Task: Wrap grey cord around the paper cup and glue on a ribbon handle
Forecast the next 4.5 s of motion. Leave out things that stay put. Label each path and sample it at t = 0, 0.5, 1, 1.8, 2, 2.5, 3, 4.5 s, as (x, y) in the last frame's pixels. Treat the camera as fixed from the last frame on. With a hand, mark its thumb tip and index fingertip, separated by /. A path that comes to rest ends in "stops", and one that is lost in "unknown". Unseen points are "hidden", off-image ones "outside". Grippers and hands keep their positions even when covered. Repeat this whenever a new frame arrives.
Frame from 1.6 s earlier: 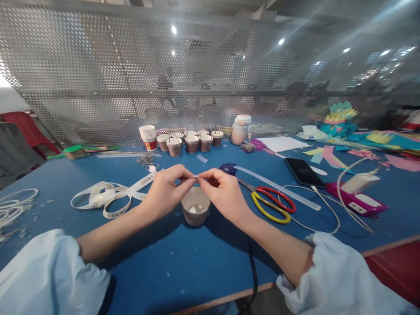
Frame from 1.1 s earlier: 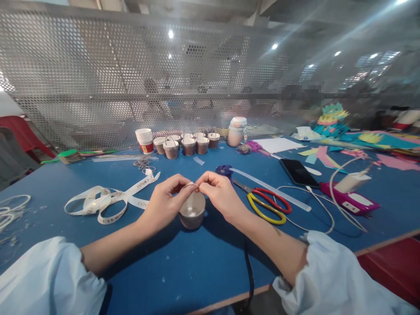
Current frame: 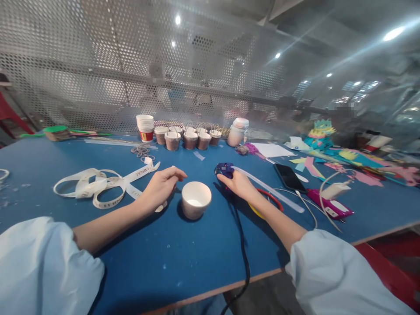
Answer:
cord-wrapped paper cup: (196, 199) (196, 197) (185, 185) (189, 190) stops
blue hot glue gun: (224, 171) (237, 168) (220, 172) (212, 187) stops
left hand: (180, 178)/(187, 178) (200, 214)/(198, 180) (194, 196)/(183, 174) (198, 203)/(190, 179) stops
right hand: (218, 175)/(220, 177) (229, 174)/(224, 176) (212, 181)/(212, 188) (211, 198)/(218, 205) (211, 199)/(216, 205) (209, 202)/(212, 206) (210, 199)/(214, 205) (208, 197)/(215, 206)

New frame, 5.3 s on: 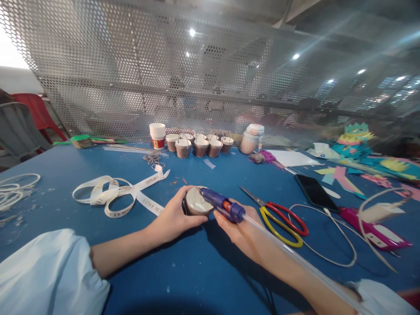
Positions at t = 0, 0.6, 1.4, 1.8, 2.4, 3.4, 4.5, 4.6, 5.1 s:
cord-wrapped paper cup: (198, 202) (207, 212) stops
blue hot glue gun: (222, 206) (251, 187) (233, 192) (243, 192) stops
left hand: (208, 218)/(202, 191) (184, 186)/(188, 182) (190, 178)/(181, 180) (195, 182)/(185, 184) (197, 185)/(188, 190) (197, 186)/(188, 190) (193, 190)/(188, 192) (194, 190)/(189, 192) (192, 198)/(186, 196)
right hand: (218, 211)/(224, 222) (230, 190)/(228, 205) (222, 196)/(219, 193) (243, 221)/(246, 217) (211, 187)/(205, 185) (197, 185)/(192, 180) (199, 191)/(191, 184) stops

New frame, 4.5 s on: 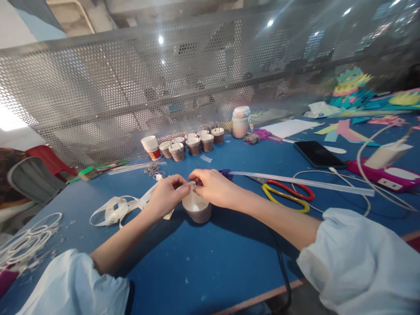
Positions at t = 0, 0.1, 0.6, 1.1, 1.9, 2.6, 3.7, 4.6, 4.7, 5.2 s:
white printed ribbon: (128, 207) (128, 207) (127, 205) (125, 207) (126, 208) (131, 216) (127, 208) stops
blue hot glue gun: (225, 175) (225, 175) (225, 175) (225, 175) (225, 175) (221, 178) (218, 199) (214, 199) (216, 198) (213, 202)
left hand: (190, 188)/(187, 191) (190, 188)/(187, 191) (190, 196)/(185, 196) (188, 189)/(180, 195) (191, 185)/(188, 193) (185, 201)/(181, 203) (188, 183)/(189, 191) stops
right hand: (197, 188)/(188, 183) (196, 186)/(189, 185) (197, 186)/(190, 184) (202, 191)/(190, 187) (235, 193)/(234, 195) (221, 186)/(222, 188) (224, 210)/(228, 215) (216, 210)/(229, 228) (216, 209)/(230, 228) (215, 211)/(224, 225)

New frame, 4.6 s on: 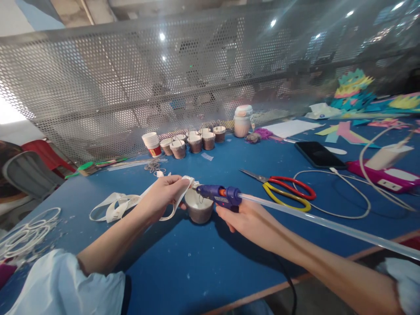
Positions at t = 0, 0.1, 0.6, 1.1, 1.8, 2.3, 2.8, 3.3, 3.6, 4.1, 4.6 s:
blue hot glue gun: (220, 195) (222, 194) (219, 197) (217, 201) (217, 201) (224, 197) (219, 199) (221, 200) (219, 206) stops
right hand: (219, 207)/(232, 225) (219, 206)/(232, 225) (218, 208)/(226, 222) (217, 210)/(221, 218) (217, 211)/(223, 219) (221, 208)/(229, 222) (216, 211)/(229, 227) (220, 210)/(229, 221) (222, 217)/(227, 220) stops

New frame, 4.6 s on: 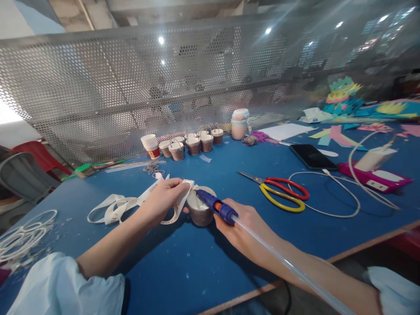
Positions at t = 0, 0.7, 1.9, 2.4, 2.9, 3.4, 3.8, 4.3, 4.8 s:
white printed ribbon: (127, 206) (127, 205) (130, 206) (135, 206) stops
blue hot glue gun: (217, 207) (219, 204) (240, 186) (236, 187) stops
left hand: (193, 184)/(190, 195) (193, 185)/(191, 195) (188, 198)/(182, 202) (193, 190)/(185, 199) (191, 193)/(186, 199) (190, 196)/(184, 196) (196, 191)/(190, 194) (196, 192)/(193, 198) (202, 187)/(192, 199)
right hand: (220, 217)/(224, 220) (218, 215)/(223, 222) (230, 196)/(233, 208) (229, 197)/(230, 209) stops

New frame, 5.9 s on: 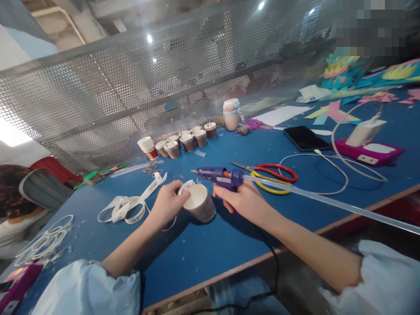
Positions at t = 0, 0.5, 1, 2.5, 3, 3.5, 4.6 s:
white printed ribbon: (133, 204) (137, 202) (130, 209) (143, 208) (143, 208) (143, 208) (138, 198)
blue hot glue gun: (221, 177) (226, 175) (225, 173) (206, 182) (211, 182) (219, 174) (251, 189)
left hand: (189, 192)/(184, 197) (177, 199)/(178, 209) (166, 193)/(168, 197) (110, 208)/(109, 231) (113, 212)/(115, 217) (161, 210)/(157, 198) (189, 192)/(198, 190)
right hand: (215, 188)/(217, 199) (217, 186)/(218, 197) (216, 182)/(219, 191) (207, 191)/(207, 189) (209, 189)/(208, 187) (216, 184)/(213, 188) (235, 201)/(238, 207)

